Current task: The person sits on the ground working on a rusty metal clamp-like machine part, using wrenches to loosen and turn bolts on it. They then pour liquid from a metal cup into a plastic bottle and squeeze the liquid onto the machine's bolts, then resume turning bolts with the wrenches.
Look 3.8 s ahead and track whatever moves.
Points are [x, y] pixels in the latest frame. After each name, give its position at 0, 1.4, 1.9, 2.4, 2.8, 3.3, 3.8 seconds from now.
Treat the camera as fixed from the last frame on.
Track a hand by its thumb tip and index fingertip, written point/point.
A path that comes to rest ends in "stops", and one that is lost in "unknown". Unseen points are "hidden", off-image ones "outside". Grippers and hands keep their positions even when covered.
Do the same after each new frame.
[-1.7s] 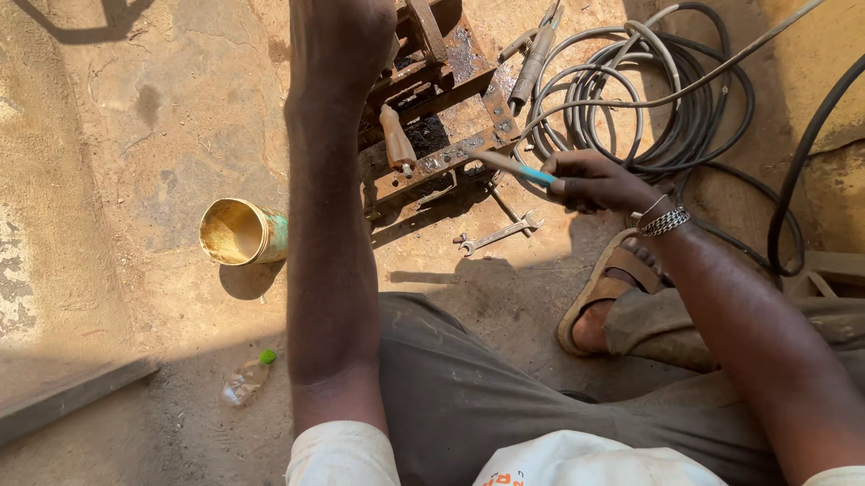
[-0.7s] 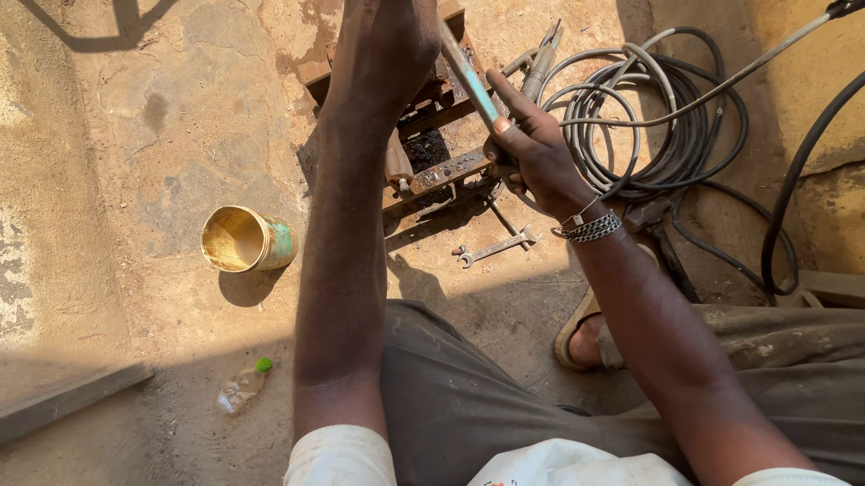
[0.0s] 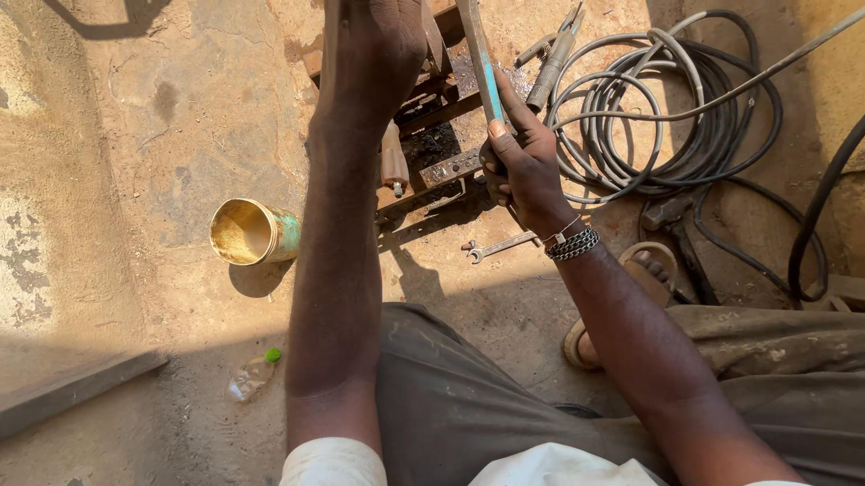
flat metal chisel with teal handle: [485, 74] [484, 101] [491, 247] [490, 238] stops
long silver ring wrench: hidden [350, 31] [423, 87] [525, 169] [511, 207] [492, 214] [492, 214]
dark open-ended wrench: [507, 246] [507, 246] [507, 246] [507, 246] [507, 246] [514, 256] [479, 75]
left hand: outside outside [365, 30]/[360, 33] unknown
right hand: [495, 136]/[501, 83] [495, 174]/[494, 145] [513, 226]/[513, 213] [516, 204]/[525, 210] [515, 223]/[515, 212] [526, 237]/[526, 229] [536, 17]/[542, 9]

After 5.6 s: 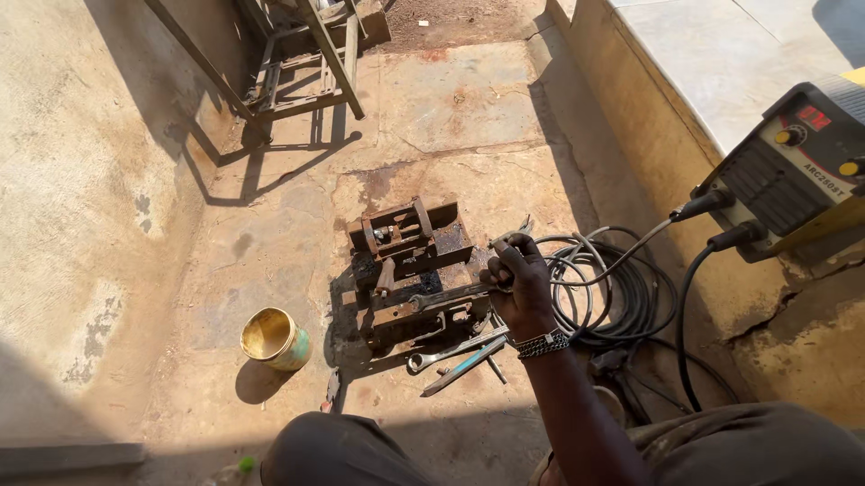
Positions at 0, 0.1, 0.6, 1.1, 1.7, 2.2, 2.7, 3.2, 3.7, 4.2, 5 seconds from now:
dark open-ended wrench: [462, 293] [471, 247] [442, 218] [388, 169] [385, 198] [402, 196] [404, 200] stops
left hand: [203, 455]/[179, 455] [220, 408]/[190, 406] [358, 282]/[329, 264] [420, 278]/[419, 291] [417, 272]/[421, 286] [438, 262]/[444, 269] [430, 262]/[438, 275] [434, 271]/[442, 280] [441, 274]/[448, 279] [433, 277]/[443, 282] [427, 294]/[434, 286]
right hand: [499, 244]/[511, 240] [551, 216]/[551, 219] [451, 261]/[444, 245] [412, 134]/[404, 156] [421, 170]/[416, 188] [430, 158]/[420, 158] [427, 146]/[424, 170] [434, 162]/[431, 185] [439, 162]/[438, 185] [439, 173]/[437, 195] [435, 179]/[433, 206]

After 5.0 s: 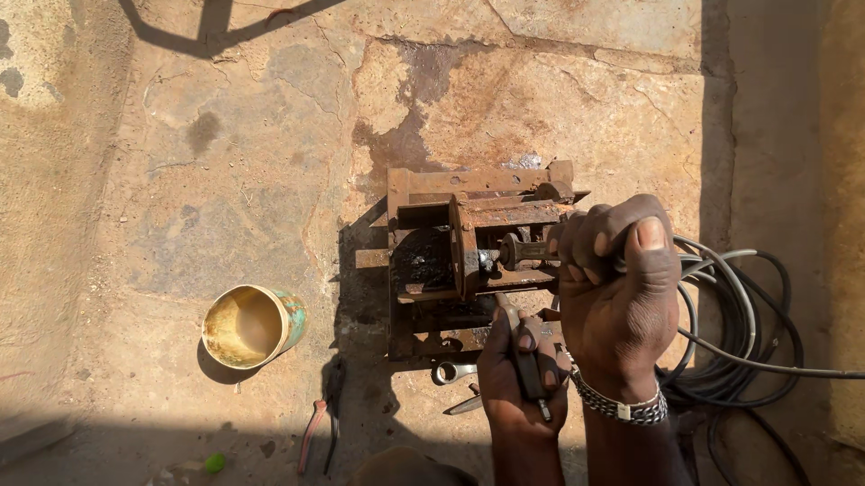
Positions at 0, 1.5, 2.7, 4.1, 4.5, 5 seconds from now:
dark open-ended wrench: [551, 248] [551, 255] [569, 219] stops
small clear plastic bottle: [178, 475] [178, 475] [178, 475] outside [564, 434] [570, 435]
green bottle cap: [215, 463] [215, 463] [215, 463] outside [524, 432] outside
left hand: [492, 315]/[512, 315] [492, 316]/[509, 318] outside outside [533, 380]/[501, 382] [549, 462]/[557, 383]
right hand: [648, 228]/[605, 263] [671, 247]/[615, 274] unknown

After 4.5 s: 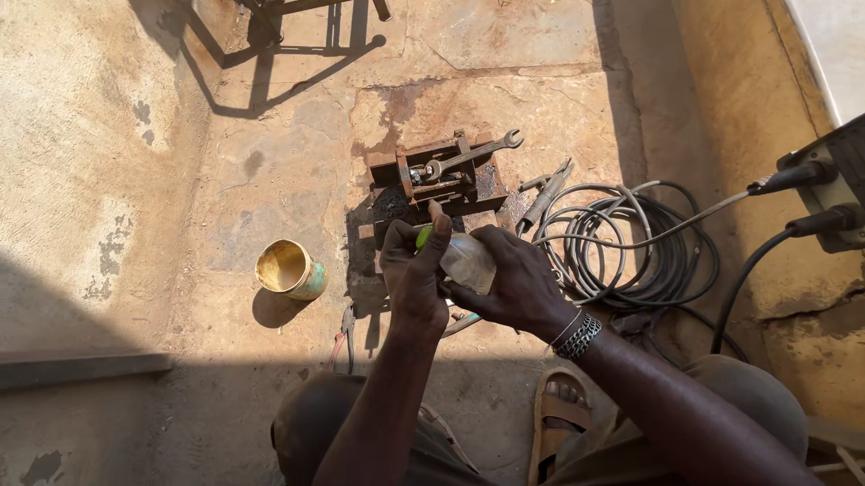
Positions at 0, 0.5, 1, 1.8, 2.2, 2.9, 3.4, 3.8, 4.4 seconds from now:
small clear plastic bottle: [466, 261] [458, 243] [420, 258] [408, 268] [433, 297] [413, 217] [438, 229] [430, 248] [424, 247]
green bottle cap: [426, 239] [423, 222] [382, 247] [317, 268] hidden hidden hidden hidden hidden
worn yellow and green cup: [289, 270] [289, 270] [289, 270] [289, 270] [288, 274] [258, 236] [355, 168] [352, 165] [346, 164]
left hand: [438, 224]/[425, 236] [424, 228]/[438, 207] [407, 223]/[370, 257] [311, 244]/[320, 264] [272, 279]/[277, 302] [232, 229]/[213, 214] [308, 170]/[295, 137] [312, 165]/[300, 128] [320, 162]/[310, 122]
right hand: [448, 288]/[470, 239] [451, 277]/[442, 242] [416, 289]/[419, 231] [412, 291]/[405, 245] [428, 324]/[422, 277] [404, 247]/[412, 195] [420, 252]/[423, 209] [415, 268]/[418, 220] [407, 266]/[410, 222]

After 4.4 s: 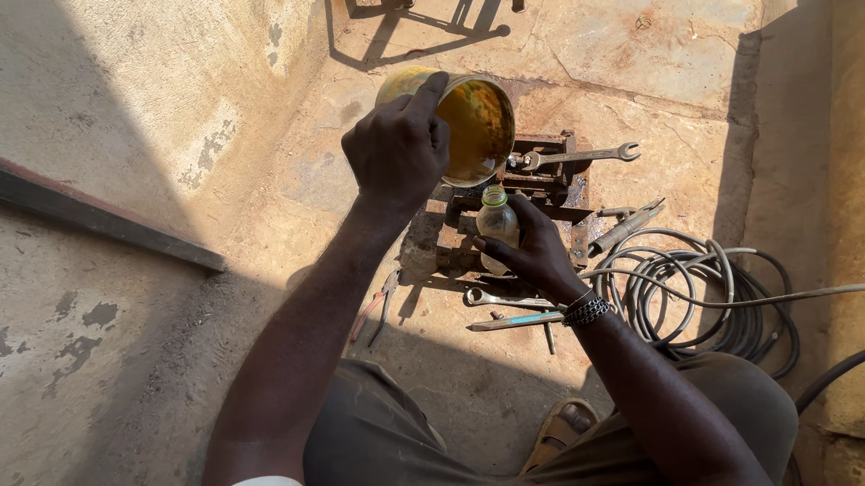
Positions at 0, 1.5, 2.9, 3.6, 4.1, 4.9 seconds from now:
small clear plastic bottle: [497, 232] [500, 232] [501, 234] [501, 234] [500, 234] [523, 226]
worn yellow and green cup: [456, 126] [460, 113] [459, 111] [464, 112] [469, 115] [332, 218]
left hand: [434, 115]/[441, 73] [439, 107]/[449, 58] [443, 102]/[453, 55] [446, 103]/[459, 58] [453, 109]/[466, 62] [307, 221]/[296, 209]
right hand: [475, 245]/[490, 204] [478, 246]/[497, 203] [479, 250]/[497, 205] [479, 248]/[499, 203] [479, 248]/[501, 203] [498, 244]/[516, 201]

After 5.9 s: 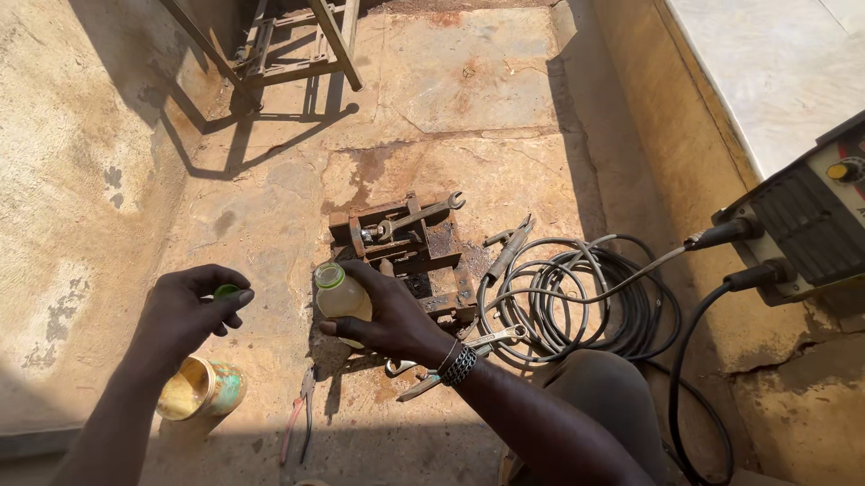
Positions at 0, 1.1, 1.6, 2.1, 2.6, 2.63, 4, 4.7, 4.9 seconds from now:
small clear plastic bottle: [343, 302] [334, 326] [363, 348] [410, 385] [415, 284] [416, 284] [476, 185] [478, 191] [492, 181]
green bottle cap: [227, 292] [303, 316] [323, 337] [360, 378] [358, 303] [362, 308] [422, 207] [422, 210] [427, 195]
left hand: [247, 298]/[248, 290] [312, 319]/[302, 308] [315, 331]/[314, 305] [365, 391]/[366, 355] [382, 319]/[361, 288] [386, 327]/[366, 295] [352, 433]/[354, 385] [348, 445]/[359, 390] [314, 434]/[318, 379]
right hand: [322, 332]/[328, 274] [335, 359]/[328, 306] unknown

